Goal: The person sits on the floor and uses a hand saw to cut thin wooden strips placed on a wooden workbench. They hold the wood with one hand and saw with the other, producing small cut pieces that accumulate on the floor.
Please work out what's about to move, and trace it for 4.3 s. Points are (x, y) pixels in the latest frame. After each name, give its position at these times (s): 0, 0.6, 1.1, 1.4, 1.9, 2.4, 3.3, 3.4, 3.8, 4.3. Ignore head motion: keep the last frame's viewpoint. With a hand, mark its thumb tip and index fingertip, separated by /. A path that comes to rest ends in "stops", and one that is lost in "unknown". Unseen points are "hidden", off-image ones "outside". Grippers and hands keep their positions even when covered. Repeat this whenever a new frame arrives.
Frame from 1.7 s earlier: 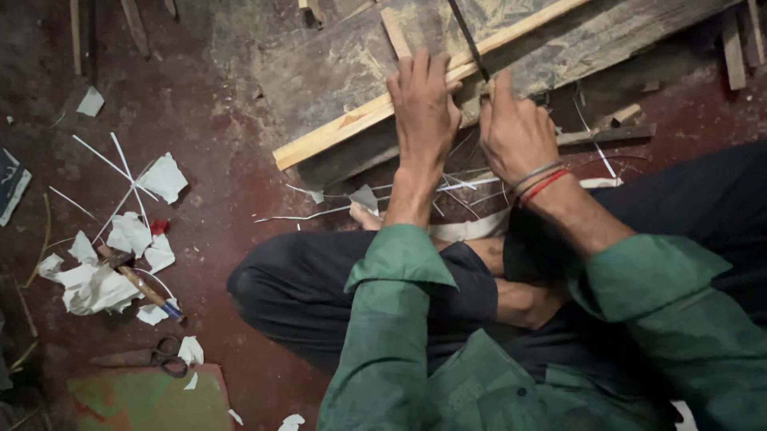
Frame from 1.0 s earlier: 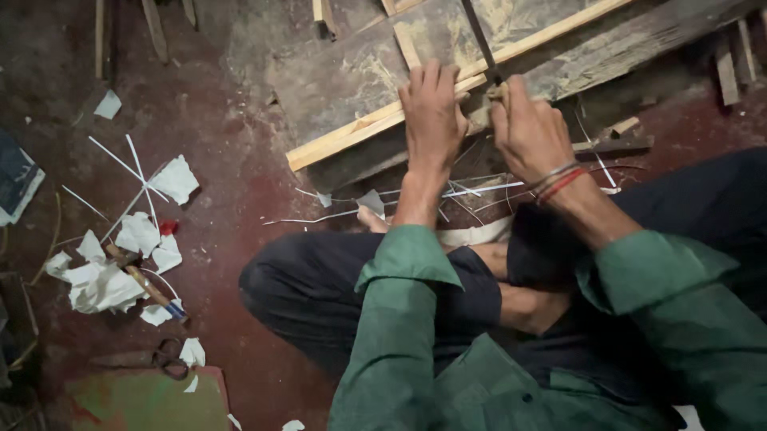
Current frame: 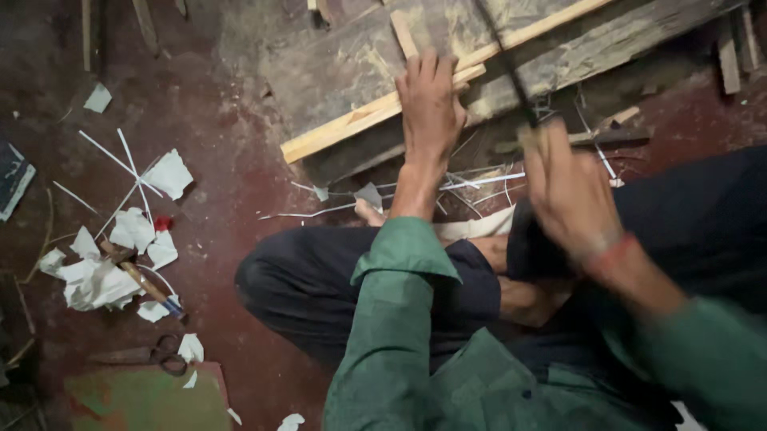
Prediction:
hand saw with cloth-wrapped handle: (518, 84) (482, 53) (482, 59) (502, 88) (610, 68) (508, 65) (558, 72) (558, 71) (552, 70) (558, 67)
short wooden strip: (383, 114) (382, 116) (381, 120) (381, 114) (374, 120) (382, 124) (384, 130) (381, 139) (376, 144) (324, 158)
left hand: (447, 93)/(452, 58) (449, 93)/(451, 55) (450, 99)/(454, 59) (448, 92)/(452, 52) (441, 94)/(447, 56) (453, 101)/(454, 70) (442, 105)/(444, 86) (442, 108)/(444, 85) (424, 130)/(427, 98) (383, 95)/(392, 76)
right hand: (529, 155)/(541, 150) (488, 99)/(500, 89) (489, 102)/(504, 86) (515, 161)/(522, 148) (592, 145)/(600, 132) (475, 149)/(502, 130) (502, 145)/(523, 134) (504, 145)/(525, 137) (497, 140)/(520, 133) (504, 139)/(523, 131)

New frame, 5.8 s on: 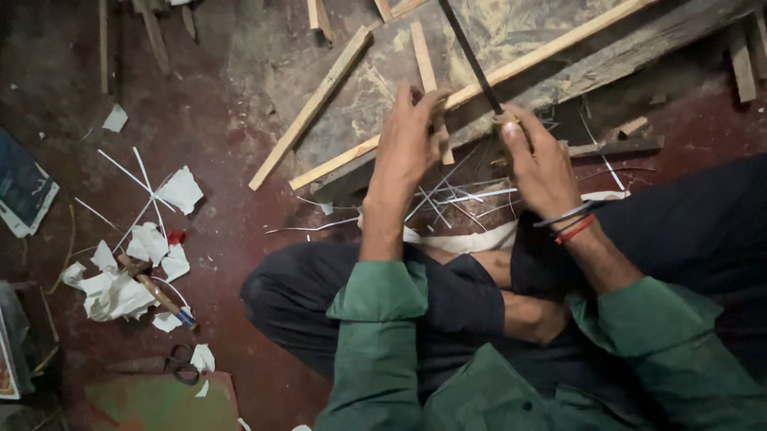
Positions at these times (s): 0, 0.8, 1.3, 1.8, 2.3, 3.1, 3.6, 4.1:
hand saw with cloth-wrapped handle: (479, 74) (476, 65) (476, 75) (479, 80) (483, 87) (482, 97) (484, 101) hidden
long wooden strip: (491, 79) (500, 75) (506, 76) (501, 80) (499, 79) (492, 81) (489, 78) (514, 79)
left hand: (441, 138)/(450, 91) (448, 105)/(446, 89) (460, 108)/(450, 98) (458, 111)/(453, 96) (458, 106)/(453, 95) (451, 106)/(446, 88) (449, 116)/(447, 106) (451, 119)/(448, 105)
right hand: (511, 129)/(507, 109) (512, 132)/(501, 121) (512, 142)/(503, 137) (509, 145)/(506, 144) (513, 144)/(511, 142) (509, 146)/(509, 151) (517, 166)/(519, 169) (511, 149)/(519, 135)

